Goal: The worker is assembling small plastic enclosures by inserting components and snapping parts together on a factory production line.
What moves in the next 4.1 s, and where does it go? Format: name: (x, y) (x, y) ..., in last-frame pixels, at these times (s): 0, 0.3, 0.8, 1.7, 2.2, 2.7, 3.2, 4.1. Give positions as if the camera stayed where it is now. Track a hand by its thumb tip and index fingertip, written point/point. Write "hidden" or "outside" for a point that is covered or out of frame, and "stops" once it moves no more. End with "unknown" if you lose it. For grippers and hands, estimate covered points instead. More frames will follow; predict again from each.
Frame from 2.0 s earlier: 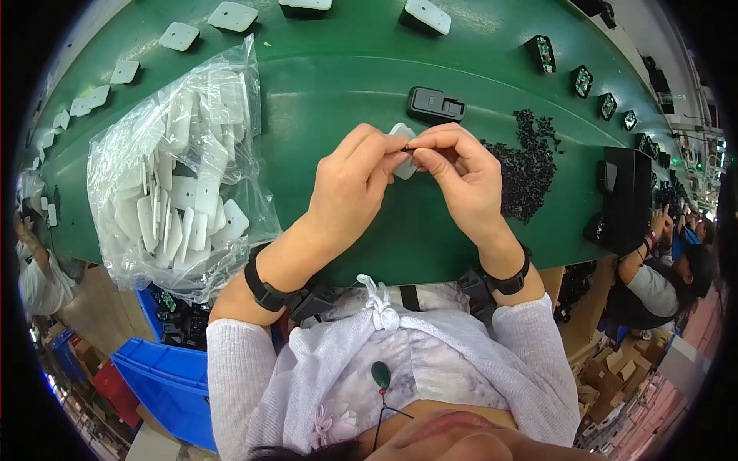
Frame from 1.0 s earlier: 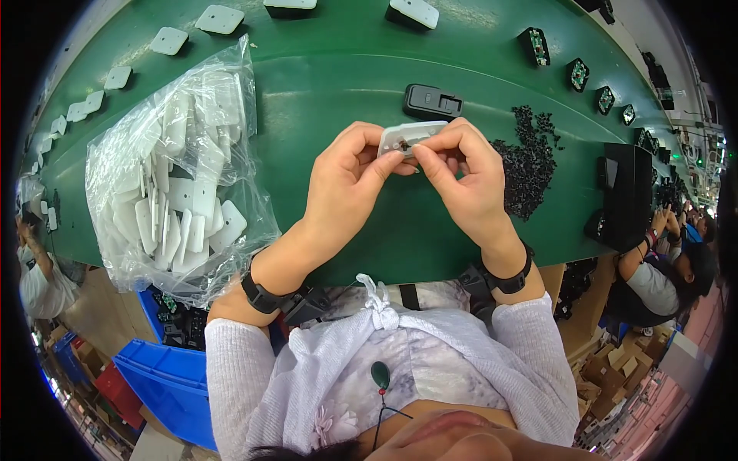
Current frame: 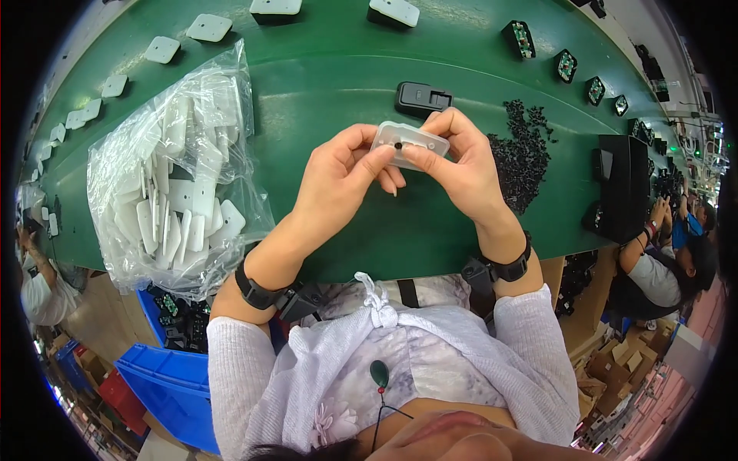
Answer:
white plastic cover: (411, 145) (381, 132) (371, 145) hidden hidden (388, 116) (419, 21) (388, 11)
black plastic housing: (423, 99) (421, 100) (434, 94) (389, 127) (401, 122) (393, 79) (414, 32) (384, 26)
small black plastic insert: (398, 145) (372, 127) hidden hidden hidden hidden hidden hidden
left hand: (389, 147)/(396, 146) (353, 118)/(354, 111) (369, 149)/(359, 124) (337, 147)/(378, 112) (375, 151)/(384, 105) (388, 148)/(377, 129) (222, 189)/(191, 182) (367, 124)/(376, 101)
right hand: (408, 150)/(419, 137) (419, 124)/(436, 96) (443, 111)/(444, 76) (411, 137)/(397, 107) (412, 129)/(401, 93) (403, 103)/(407, 56) (421, 16)/(410, 7) (491, 129)/(496, 122)

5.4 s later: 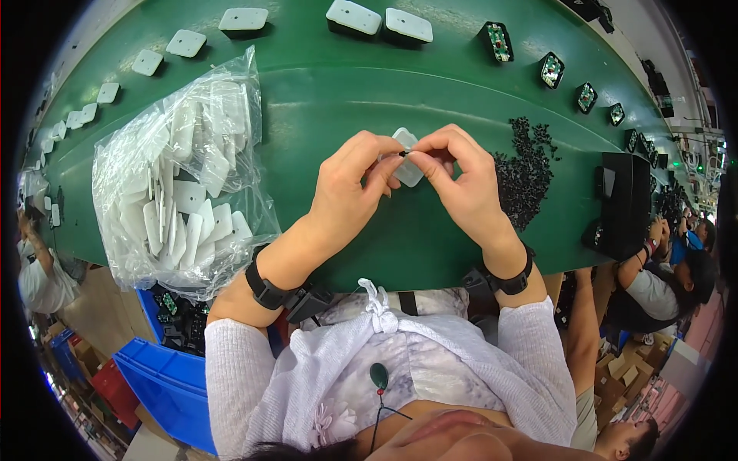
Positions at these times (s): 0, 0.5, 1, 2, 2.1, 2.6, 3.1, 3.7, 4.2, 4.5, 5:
white plastic cover: (405, 158) (407, 141) (405, 151) (362, 159) (360, 158) (389, 167) hidden hidden (400, 150) (462, 59) (452, 32)
black plastic housing: (496, 41) (496, 41) (496, 41) (476, 32) (456, 52) (440, 121) (370, 173) (391, 158) (381, 125) (447, 40) (441, 41)
small black plastic insert: (404, 153) (401, 149) (387, 149) (362, 150) (367, 152) (393, 164) hidden hidden hidden hidden hidden
left hand: (395, 158)/(398, 153) (396, 156)/(396, 150) (392, 153)/(390, 150) (367, 149)/(353, 122) (369, 172)/(351, 134) (364, 170)/(387, 137) (324, 182)/(375, 143) (371, 167)/(373, 127) (386, 181)/(379, 158) (209, 179)/(201, 170) (228, 167)/(204, 142)
right hand: (416, 154)/(422, 148) (408, 156)/(415, 156) (410, 155)/(429, 136) (474, 25)/(485, 13) (465, 49)/(471, 26) (460, 134)/(457, 100) (405, 180)/(386, 148) (407, 151)/(399, 117) (409, 144)/(406, 96) (466, 51)/(461, 26) (448, 26)/(442, 16)

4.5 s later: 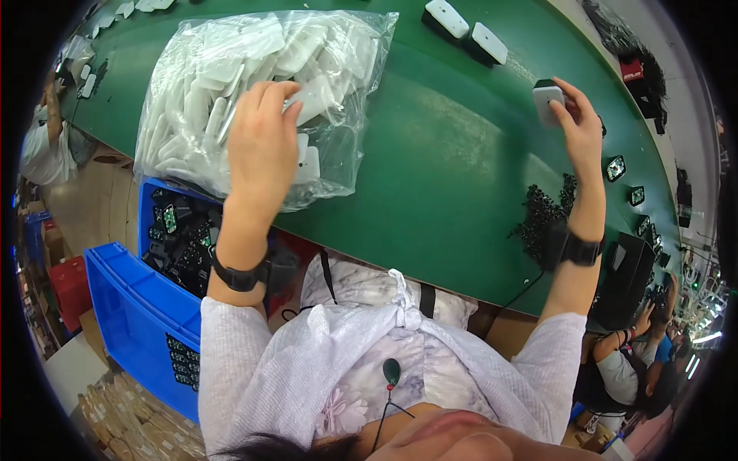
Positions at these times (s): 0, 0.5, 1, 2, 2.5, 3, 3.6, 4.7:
white plastic cover: (549, 106) (541, 81) (507, 53) stops
black plastic housing: (544, 86) (529, 85) (497, 62) stops
white plastic cover: hidden hidden (282, 105) (482, 158) (481, 156) (485, 153) (492, 158) (493, 174)
small black plastic insert: hidden hidden hidden (546, 196) (494, 160) (487, 169) (484, 161) hidden
left hand: (302, 103)/(297, 91) (310, 106)/(300, 71) (283, 107)/(291, 80) (471, 151)/(489, 144) (471, 157)/(483, 156) (474, 167)/(483, 158) (474, 167)/(477, 159) (480, 171)/(480, 172)
right hand: (552, 101)/(554, 80) (539, 75)/(535, 65) (543, 211)/(554, 202) (552, 200)/(556, 198) (501, 169)/(498, 154) (487, 176)/(500, 156) (489, 173)/(499, 172) (490, 181)/(498, 180)

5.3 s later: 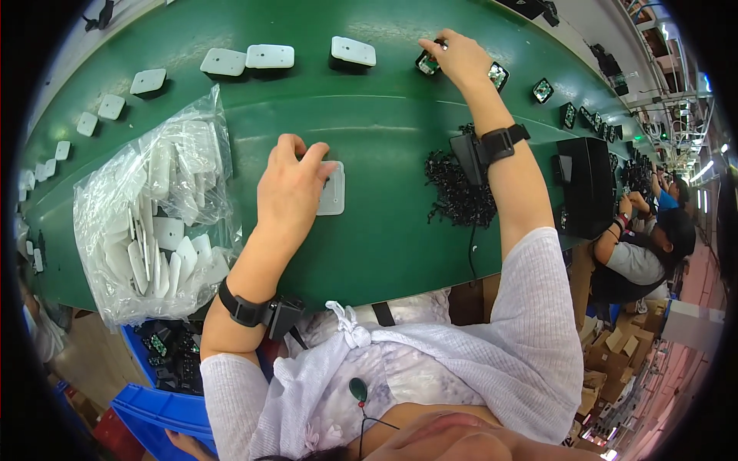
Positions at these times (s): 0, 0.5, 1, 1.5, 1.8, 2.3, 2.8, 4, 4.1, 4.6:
white plastic cover: (329, 188) (354, 166) hidden hidden hidden (353, 172) (398, 72) (363, 57) stops
black plastic housing: (432, 59) (388, 131) (342, 170) (351, 169) (359, 160) (331, 154) (397, 55) (356, 69) stops
white plastic cover: hidden hidden hidden hidden hidden hidden hidden (340, 171) (363, 174) (362, 178)
left hand: (327, 166)/(319, 152) (340, 179)/(349, 152) (313, 182)/(341, 152) (334, 193)/(347, 151) (352, 166)/(340, 145) (352, 184)/(343, 172) (198, 209)/(177, 196) (334, 199)/(331, 146) (355, 186)/(362, 148) (350, 178)/(344, 160)
right hand: (422, 44)/(442, 39) (409, 140)/(402, 112) (368, 176)/(357, 148) (376, 173)/(360, 148) (373, 145)/(363, 123) (352, 168)/(349, 132) (395, 61)/(390, 44) (486, 171)/(491, 167) (483, 168)/(487, 163) (474, 154)/(476, 146)

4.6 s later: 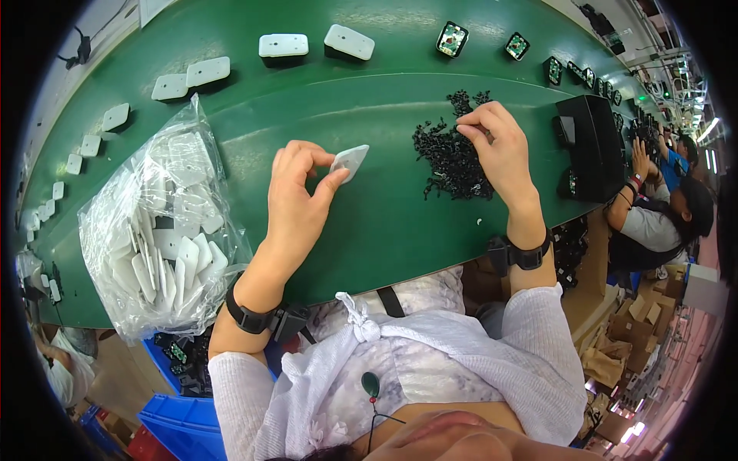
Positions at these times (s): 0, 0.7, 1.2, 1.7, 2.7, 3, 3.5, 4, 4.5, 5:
white plastic cover: (348, 164) (343, 167) (347, 153) (347, 147) (313, 160) (315, 170) (331, 161) stops
black plastic housing: (451, 39) (451, 39) (451, 39) (451, 39) (451, 39) (429, 39) (384, 120) (317, 165) (318, 167) (307, 151)
small black plastic insert: (457, 124) (351, 159) (353, 151) (335, 152) (306, 154) hidden hidden hidden hidden hidden
left hand: (336, 166)/(328, 148) (346, 167)/(345, 153) (339, 162)/(337, 145) (341, 160)/(337, 158) (290, 137)/(296, 137) (314, 152)/(300, 139) (317, 175)/(324, 138) (282, 200)/(300, 151) (310, 199)/(308, 159) (313, 173)/(316, 166)
right hand: (466, 125)/(467, 116) (359, 157)/(355, 140) (363, 155)/(369, 150) (351, 158)/(359, 158) (410, 25)/(437, 5) (415, 27)/(430, 24) (404, 128)/(395, 99) (348, 164)/(321, 144) (343, 171)/(321, 153) (324, 154)/(315, 121)

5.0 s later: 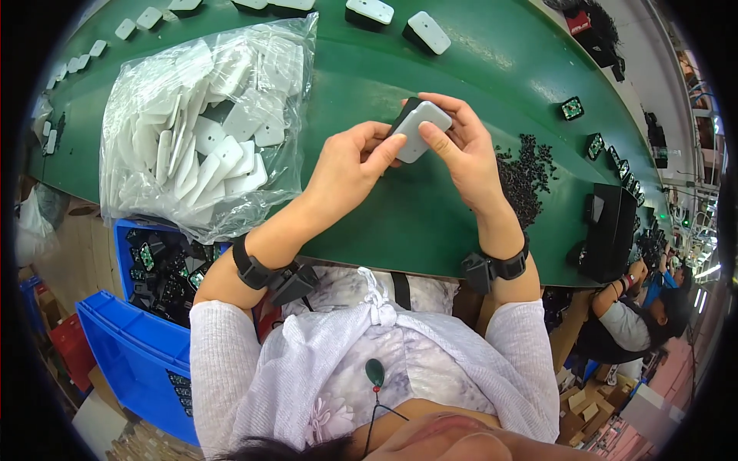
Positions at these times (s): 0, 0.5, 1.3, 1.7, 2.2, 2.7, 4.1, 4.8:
white plastic cover: (421, 131) (500, 87) (487, 57) stops
black plastic housing: (407, 115) (500, 70) (477, 65) stops
white plastic cover: hidden hidden (207, 127) (383, 111) (518, 149) (540, 154) (442, 126) (450, 128)
pile of small black parts: (522, 181) (522, 181) (522, 181) (534, 188) (549, 205) (549, 212) (535, 185) (535, 185)
left hand: (400, 137)/(397, 134) (261, 115)/(258, 107) (208, 136)/(193, 109) (364, 117)/(363, 72) (505, 149)/(514, 128) (529, 161)/(534, 147) (429, 131)/(447, 119) (430, 135)/(439, 109)
right hand: (423, 126)/(422, 96) (502, 83)/(499, 55) (547, 89)/(549, 80) (544, 160)/(544, 139) (547, 218)/(555, 203) (512, 198)/(531, 187) (464, 130)/(461, 125) (455, 139)/(460, 138)

